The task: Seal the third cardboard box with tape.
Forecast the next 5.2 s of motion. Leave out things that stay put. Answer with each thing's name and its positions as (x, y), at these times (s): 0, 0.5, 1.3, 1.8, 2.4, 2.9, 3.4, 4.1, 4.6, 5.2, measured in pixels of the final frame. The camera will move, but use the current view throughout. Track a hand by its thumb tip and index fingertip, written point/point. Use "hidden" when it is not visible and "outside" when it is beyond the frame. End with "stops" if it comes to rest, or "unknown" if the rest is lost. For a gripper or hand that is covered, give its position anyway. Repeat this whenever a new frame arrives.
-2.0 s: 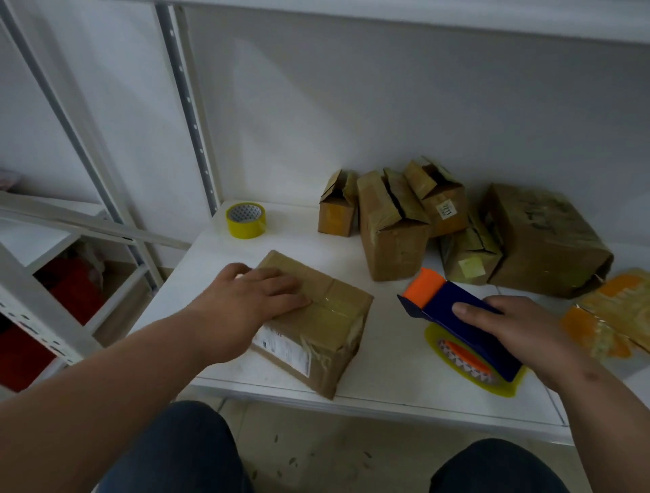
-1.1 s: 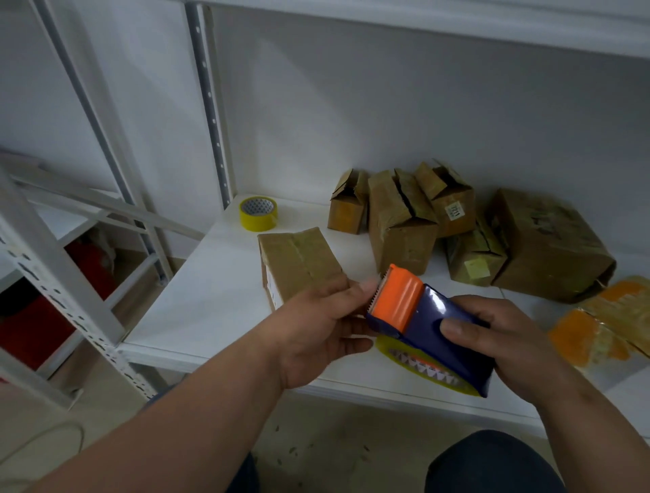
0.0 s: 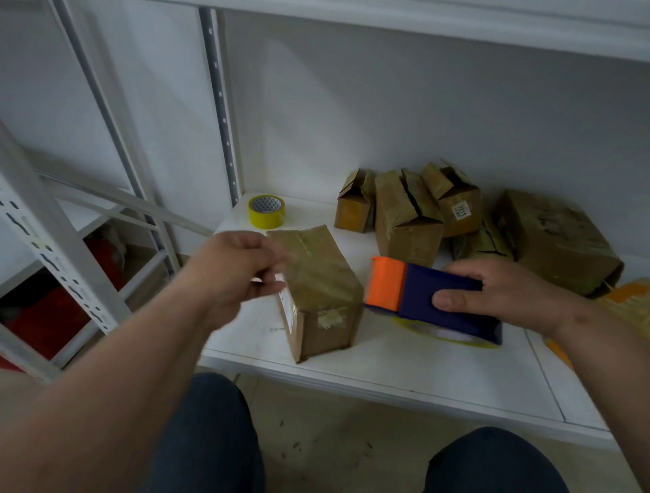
blue and orange tape dispenser: (434, 302) (434, 263) (418, 275) (426, 322) (440, 331) (434, 330) (428, 354) (466, 331) (467, 326) (442, 325)
cardboard box with white shipping label: (317, 293) (317, 293) (317, 293) (317, 293) (340, 295) (340, 296) (337, 294) (341, 303) (336, 310) (336, 310)
left hand: (277, 257)/(286, 260) (269, 273)/(273, 276) (286, 297)/(272, 292) (284, 272)/(287, 257) (357, 297)/(346, 261) (359, 298)/(347, 260) (362, 298)/(348, 260) (370, 328)/(363, 274) (403, 254)/(400, 269) (364, 276)/(368, 282)
right hand: (437, 301)/(427, 297) (410, 251)/(424, 258) (395, 271)/(407, 275) (412, 310)/(412, 316) (434, 318)/(430, 326) (403, 318)/(424, 324) (389, 332)/(406, 329) (453, 304)/(462, 329) (483, 320)/(462, 323) (452, 323)/(437, 320)

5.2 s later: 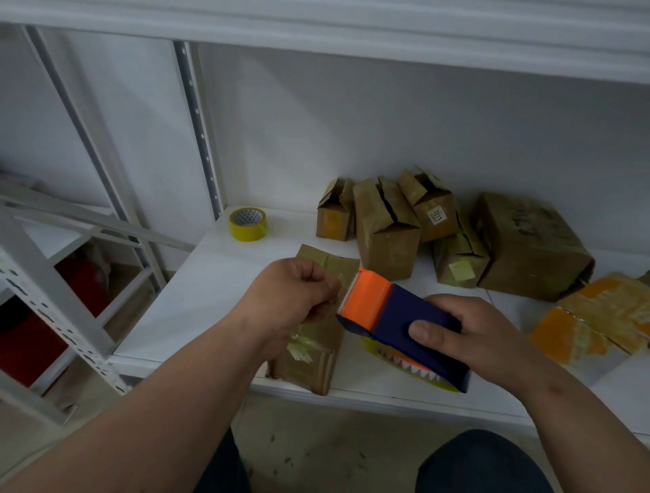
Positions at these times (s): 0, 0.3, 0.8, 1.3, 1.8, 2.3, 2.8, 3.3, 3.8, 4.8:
blue and orange tape dispenser: (406, 329) (419, 325) (433, 342) (416, 346) (401, 350) (423, 361) (404, 353) (418, 364) (459, 339) (435, 334)
cardboard box with white shipping label: (315, 325) (315, 325) (315, 325) (315, 325) (315, 325) (313, 318) (313, 317) (315, 315) (312, 327) (323, 307)
left hand: (333, 285)/(336, 291) (277, 258)/(285, 255) (244, 285)/(251, 282) (262, 316)/(263, 318) (309, 286)/(301, 260) (329, 317)/(314, 276) (330, 319)/(314, 278) (351, 341)/(318, 280) (271, 323)/(316, 298) (348, 327)/(344, 281)
right hand: (412, 327)/(404, 324) (425, 326)/(416, 323) (428, 333)/(421, 337) (398, 329)/(405, 339) (387, 335)/(390, 341) (413, 347)/(416, 357) (373, 325)/(389, 339) (387, 331)/(408, 349) (456, 323)/(447, 337) (437, 324)/(437, 338)

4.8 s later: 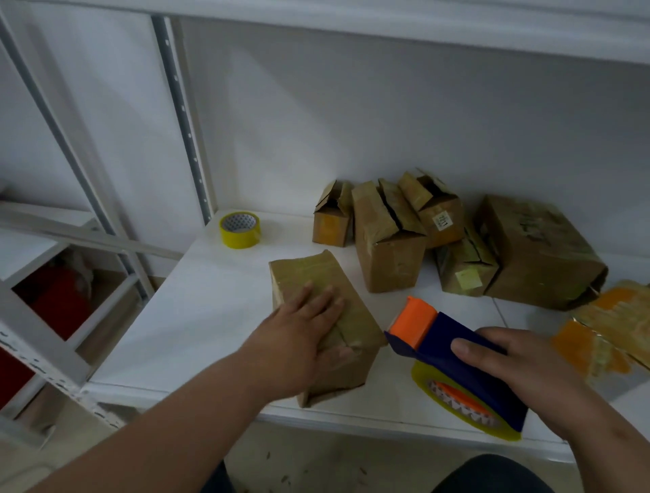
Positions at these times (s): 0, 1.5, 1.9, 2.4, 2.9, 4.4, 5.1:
blue and orange tape dispenser: (457, 366) (456, 352) (487, 331) (488, 329) (461, 337) (436, 333) (454, 346)
left hand: (356, 355)/(348, 298) (329, 287)/(331, 302) (275, 286)/(277, 302) (258, 296)/(262, 308) (282, 337)/(282, 348) (349, 333)/(328, 283) (386, 333)/(348, 298)
right hand: (466, 362)/(454, 365) (476, 364)/(444, 345) (508, 333)/(473, 323) (485, 322)/(475, 324) (426, 326)/(443, 326) (397, 323)/(419, 325) (423, 321)/(447, 338)

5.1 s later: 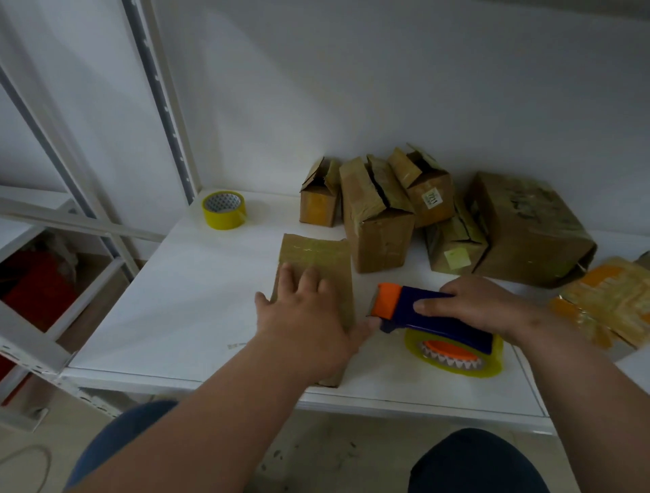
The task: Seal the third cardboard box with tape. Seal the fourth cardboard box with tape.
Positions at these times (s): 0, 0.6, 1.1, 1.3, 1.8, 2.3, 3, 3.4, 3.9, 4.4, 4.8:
blue and orange tape dispenser: (439, 325) (436, 352) (521, 354) (559, 350) outside outside outside outside outside outside outside
cardboard box with white shipping label: (313, 305) (318, 316) (437, 328) (491, 336) (629, 344) outside outside outside outside outside outside
large cardboard box with printed characters: (529, 230) (529, 230) (529, 230) (529, 230) (529, 230) (529, 230) (542, 214) (534, 213) (534, 208) (551, 220) (543, 217)
left hand: (369, 314)/(332, 278) (357, 347)/(328, 279) (466, 375)/(430, 289) (505, 394)/(471, 296) (588, 376)/(591, 305) (585, 307)/(631, 276) (519, 255)/(542, 218) (524, 234)/(515, 212) (500, 229)/(505, 225) (567, 287)/(567, 274) (585, 285)/(604, 252)
right hand: (408, 301)/(432, 318) (426, 328)/(443, 353) (514, 327)/(524, 355) (564, 321)/(562, 352) outside outside outside outside outside outside outside

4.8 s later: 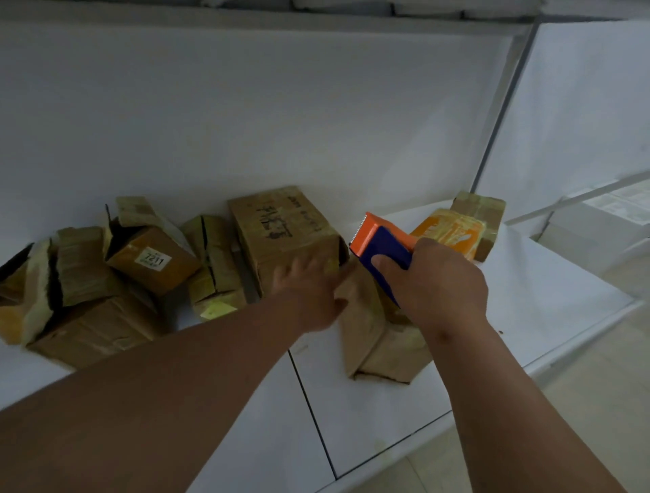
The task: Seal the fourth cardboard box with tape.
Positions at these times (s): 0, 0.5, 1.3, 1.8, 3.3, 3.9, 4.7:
blue and orange tape dispenser: (384, 254) (373, 253) (347, 250) (333, 233) (93, 441) outside hidden
cardboard box with white shipping label: (382, 330) outside stops
large cardboard box with printed characters: (286, 239) (268, 250) (258, 262) (254, 304) outside outside outside
left hand: (345, 295)/(351, 254) (248, 271)/(269, 236) (307, 298)/(245, 256) (246, 347)/(237, 277) outside unknown
right hand: (377, 250)/(409, 260) (367, 252)/(400, 257) (338, 247)/(376, 255) (323, 231)/(361, 233) (47, 428)/(129, 415) outside unknown

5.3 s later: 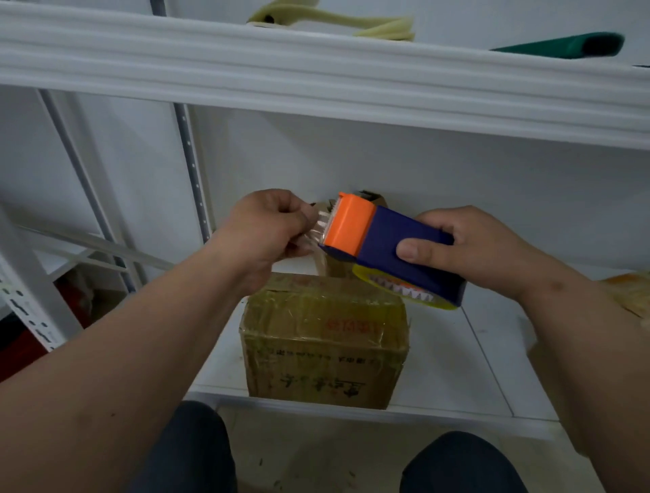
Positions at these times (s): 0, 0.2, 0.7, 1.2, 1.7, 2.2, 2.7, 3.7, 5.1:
blue and orange tape dispenser: (394, 250) (436, 273) (485, 289) (482, 300) (464, 317) (462, 328) (441, 349) (443, 351) (442, 314)
large cardboard box with printed characters: (325, 341) (325, 341) (325, 341) (325, 341) (325, 341) (325, 341) (314, 329) (310, 331) (328, 323)
left hand: (310, 213)/(314, 220) (214, 202)/(218, 202) (207, 259)/(206, 263) (229, 278)/(225, 283) (248, 309)/(254, 318) (344, 297)/(324, 262) (319, 307)/(316, 274) (319, 308)/(316, 272) (347, 250)/(348, 257)
right hand: (398, 245)/(398, 248) (429, 259)/(433, 266) (478, 274)/(477, 290) (447, 288)/(469, 298) (437, 306)/(455, 315) (441, 319)/(451, 324) (436, 332)/(431, 345) (416, 337)/(433, 348) (452, 305)/(443, 300)

